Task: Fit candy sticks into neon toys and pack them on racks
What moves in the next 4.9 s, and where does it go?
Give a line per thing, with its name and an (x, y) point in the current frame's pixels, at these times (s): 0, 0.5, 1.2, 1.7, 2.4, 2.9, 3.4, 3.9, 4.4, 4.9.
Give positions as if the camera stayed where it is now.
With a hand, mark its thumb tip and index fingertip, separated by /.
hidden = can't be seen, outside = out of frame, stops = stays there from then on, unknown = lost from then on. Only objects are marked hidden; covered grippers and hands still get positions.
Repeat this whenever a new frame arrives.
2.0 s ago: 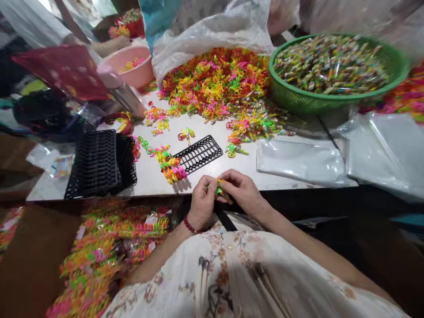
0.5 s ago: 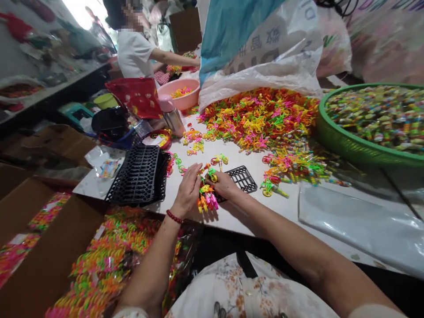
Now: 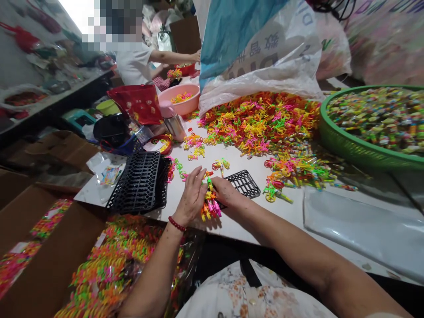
yellow toy with red and green wheels: (221, 165) (221, 165) (224, 165) (215, 181) (214, 181) hidden hidden hidden hidden hidden
green toy with yellow wheel: (272, 192) (272, 192) (272, 192) (272, 192) hidden hidden hidden (272, 193) (261, 194) (226, 196)
left hand: (205, 185)/(207, 170) (211, 188)/(216, 177) (214, 193)/(219, 181) (215, 193)/(217, 173) (212, 185)/(213, 168) unknown
right hand: (209, 187)/(209, 190) (210, 190)/(208, 188) (223, 172)/(221, 168) (215, 185)/(211, 187) (210, 186)/(203, 182) unknown

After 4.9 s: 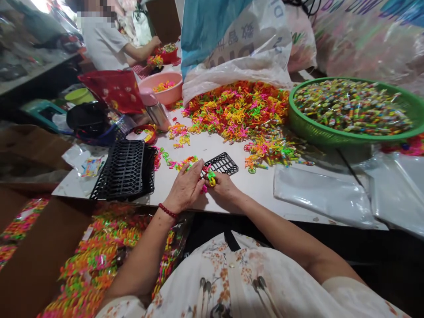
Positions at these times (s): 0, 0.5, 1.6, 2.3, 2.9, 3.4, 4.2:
orange toy with green wheel: hidden hidden (221, 171) (202, 164) hidden hidden hidden
left hand: (203, 181)/(205, 161) (206, 183)/(209, 165) (204, 183)/(206, 164) (199, 168)/(199, 151) (203, 170)/(205, 156) (205, 172)/(207, 159) (217, 181)/(220, 165)
right hand: (206, 182)/(206, 184) (208, 185)/(204, 184) (223, 178)/(220, 179) (202, 169)/(199, 170) (197, 174)/(195, 172) (269, 160)/(271, 157) (235, 168)/(232, 166)

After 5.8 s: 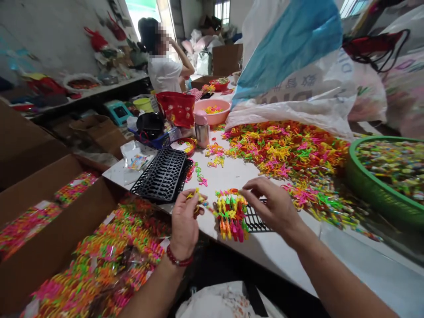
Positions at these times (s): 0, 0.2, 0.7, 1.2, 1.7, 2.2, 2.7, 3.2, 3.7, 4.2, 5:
yellow bicycle toy: (201, 201) (186, 212) (186, 217) (190, 217) (245, 258) (290, 291) (288, 287) (280, 281) (276, 279) (279, 270) (263, 202)
small green toy wheel: hidden hidden (198, 169) (203, 166) (246, 246) (293, 283) (291, 279) (286, 273) (281, 268) (284, 262) (260, 193)
left hand: (200, 195)/(197, 193) (186, 203)/(184, 204) (186, 206)/(187, 207) (188, 206)/(190, 208) (246, 252)/(241, 246) (290, 284)/(280, 277) (288, 279)/(278, 275) (280, 267)/(272, 272) (277, 268)/(270, 280) (273, 255)/(274, 262) (250, 211)/(254, 198)
right hand: (242, 192)/(242, 193) (236, 168)/(237, 173) (201, 171)/(196, 171) (201, 171)/(204, 173) (254, 257)/(245, 244) (311, 301)/(286, 280) (308, 293)/(285, 276) (288, 282)/(280, 272) (289, 279)/(279, 280) (292, 274)/(286, 260) (255, 209)/(255, 208)

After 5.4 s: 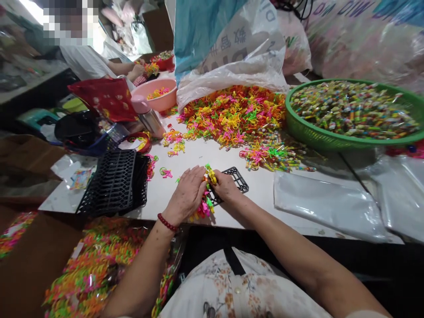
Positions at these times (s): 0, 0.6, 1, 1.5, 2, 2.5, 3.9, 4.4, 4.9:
pink toy with yellow wheels: hidden hidden hidden (233, 179) (229, 192) (216, 202) hidden hidden hidden
orange bicycle toy: hidden hidden hidden hidden hidden hidden (252, 169) (224, 192) (222, 197)
left hand: (205, 185)/(207, 171) (212, 190)/(216, 174) (211, 191)/(217, 176) (212, 195)/(217, 177) (211, 194)/(215, 175) (212, 196)/(219, 179) (218, 199)/(222, 180) (215, 198)/(221, 177) (219, 201)/(224, 183)
right hand: (210, 181)/(209, 181) (220, 179)/(216, 177) (267, 165)/(265, 165) (237, 186)/(231, 186) (220, 198)/(217, 196) (217, 203)/(210, 201) (244, 172)/(248, 161) (219, 196)/(218, 192) (219, 197)/(218, 200)

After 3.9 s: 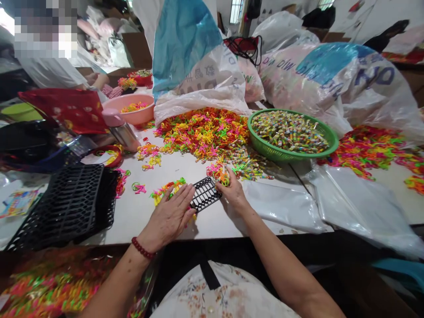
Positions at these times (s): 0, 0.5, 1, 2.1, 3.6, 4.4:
orange bicycle toy: (225, 178) (199, 202) (197, 207) hidden hidden hidden
pink bicycle toy: hidden hidden hidden hidden (212, 168) (201, 191)
left hand: (193, 209)/(197, 190) (190, 208)/(196, 187) (194, 211)/(199, 193) (186, 201)/(188, 184) (191, 204)/(194, 187) (192, 205)/(193, 184)
right hand: (218, 182)/(221, 172) (195, 207)/(194, 203) (195, 208)/(194, 211) (219, 180)/(216, 180) (190, 199)/(187, 196) (196, 195)/(196, 196)

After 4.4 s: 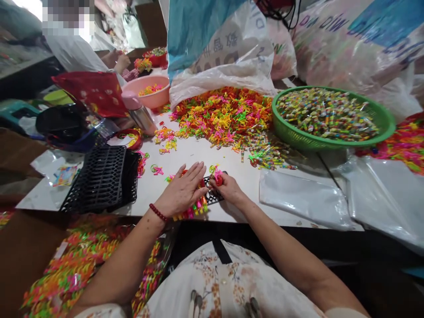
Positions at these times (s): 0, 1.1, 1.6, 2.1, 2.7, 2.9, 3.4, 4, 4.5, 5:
black plastic rack: (208, 192) (208, 192) (208, 192) (208, 192) (208, 192) (208, 192) (208, 192) (208, 192) (208, 192) (186, 167)
bright green bicycle toy: (256, 159) (256, 159) (256, 159) (257, 156) (230, 165) (219, 171) (215, 170) (211, 179) hidden hidden
wrapped candy stick: hidden hidden (231, 160) (231, 160) (231, 160) (231, 160) (231, 160) (231, 160) (229, 165) (230, 177)
left hand: (207, 189)/(208, 169) (208, 191)/(212, 173) (208, 192)/(210, 173) (208, 190)/(210, 172) (209, 189)/(210, 171) (209, 189)/(210, 170) (209, 189)/(210, 167) (209, 191)/(215, 173) (208, 190)/(211, 172) (188, 163)/(187, 148)
right hand: (211, 180)/(211, 181) (231, 160)/(231, 156) (236, 159)/(234, 156) (261, 158)/(262, 159) (232, 173)/(230, 173) (219, 180)/(220, 180) (210, 175)/(210, 175) (213, 180)/(206, 178) (233, 166)/(230, 167) (229, 183)/(223, 173)

